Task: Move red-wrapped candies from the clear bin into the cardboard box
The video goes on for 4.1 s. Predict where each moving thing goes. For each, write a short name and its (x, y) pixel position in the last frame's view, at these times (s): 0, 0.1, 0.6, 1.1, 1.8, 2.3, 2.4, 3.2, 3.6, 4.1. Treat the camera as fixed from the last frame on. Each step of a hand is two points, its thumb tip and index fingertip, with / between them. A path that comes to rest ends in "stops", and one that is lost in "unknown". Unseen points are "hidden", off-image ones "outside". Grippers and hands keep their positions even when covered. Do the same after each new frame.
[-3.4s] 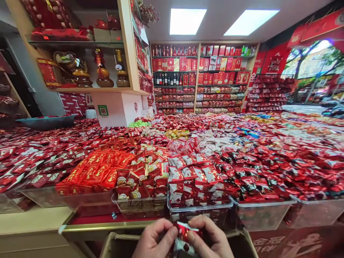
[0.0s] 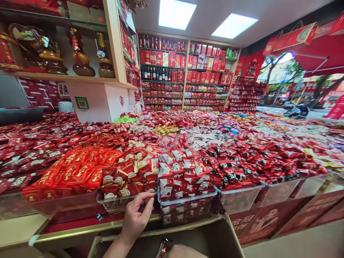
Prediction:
red and white candy packet: hidden hidden (173, 205) (174, 206) (178, 144) hidden hidden hidden hidden hidden
red and white candy packet: hidden hidden (171, 236) (170, 241) (151, 212) (151, 213) (157, 217) (170, 208) (168, 211) (189, 171)
left hand: (154, 200)/(155, 197) (154, 202)/(157, 199) (172, 210)/(175, 206) (174, 213)/(174, 213) (149, 196)/(149, 197) (147, 199)/(145, 197) (151, 203)/(149, 200) (167, 212)/(160, 195) (159, 206)/(154, 192) (151, 200)/(153, 200)

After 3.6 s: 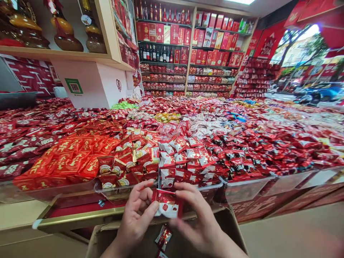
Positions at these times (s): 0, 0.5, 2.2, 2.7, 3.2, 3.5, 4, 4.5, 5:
red and white candy packet: (168, 205) (192, 163) hidden hidden hidden hidden hidden hidden hidden
red and white candy packet: hidden hidden hidden hidden hidden hidden hidden (174, 207) (182, 214)
left hand: (158, 199)/(152, 184) (149, 192)/(152, 192) unknown
right hand: (174, 219)/(174, 195) (200, 173)/(195, 165) unknown

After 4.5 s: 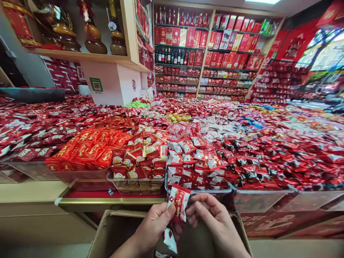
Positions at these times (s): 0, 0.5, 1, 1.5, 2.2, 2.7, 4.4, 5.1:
red and white candy packet: (178, 203) (187, 211) (180, 220) (191, 219) (184, 152) hidden hidden hidden
red and white candy packet: (170, 239) (173, 243) (175, 252) (160, 249) (160, 236) (163, 241) (221, 164) (195, 133)
left hand: (177, 206)/(181, 225) (184, 231)/(183, 205) (179, 221)/(180, 200) (169, 225)/(182, 208) (181, 246)/(185, 233) (164, 206)/(177, 220) (186, 222)/(189, 220) (196, 147)/(191, 138)
right hand: (194, 205)/(191, 203) (190, 223)/(190, 215) (192, 221)/(193, 221) (204, 238)/(201, 229) (183, 160)/(182, 161) (169, 244)/(164, 233) (224, 149)/(217, 148) (191, 132)/(193, 134)

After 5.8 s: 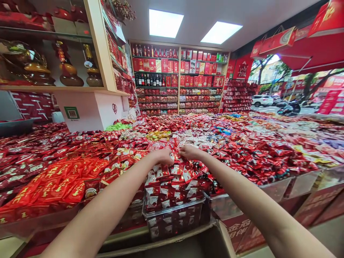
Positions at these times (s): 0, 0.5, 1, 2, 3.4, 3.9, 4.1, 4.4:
left hand: (174, 161)/(173, 157) (180, 158)/(181, 152) (178, 165)/(182, 150) unknown
right hand: (178, 155)/(181, 156) (182, 156)/(184, 157) (181, 154)/(181, 153) (178, 153)/(178, 153) (179, 178)/(176, 177) (183, 161)/(177, 159) (179, 162)/(176, 160) (177, 162)/(175, 164)

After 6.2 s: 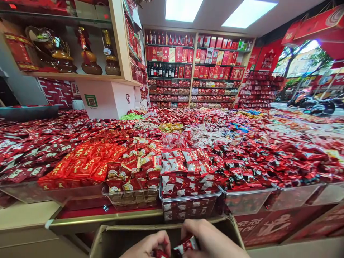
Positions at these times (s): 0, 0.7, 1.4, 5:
red and white candy packet: (187, 247) (186, 227) (181, 229) (188, 164)
red and white candy packet: (160, 254) (169, 227) (163, 234) hidden
left hand: outside (175, 247)/(176, 226) (168, 242)/(170, 232) unknown
right hand: outside/(181, 245) (186, 221)/(192, 216) (187, 228)/(192, 224) (191, 170)/(191, 172)

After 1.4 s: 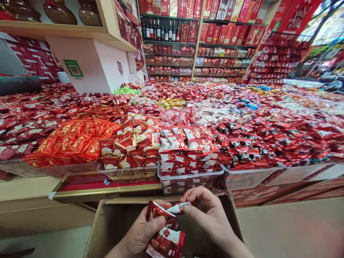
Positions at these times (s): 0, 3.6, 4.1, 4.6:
red and white candy packet: (178, 209) (188, 143) stops
red and white candy packet: (159, 214) hidden hidden (168, 220)
right hand: (185, 206)/(190, 203) (191, 149)/(191, 151) (195, 155)/(194, 158) (169, 211)/(171, 215)

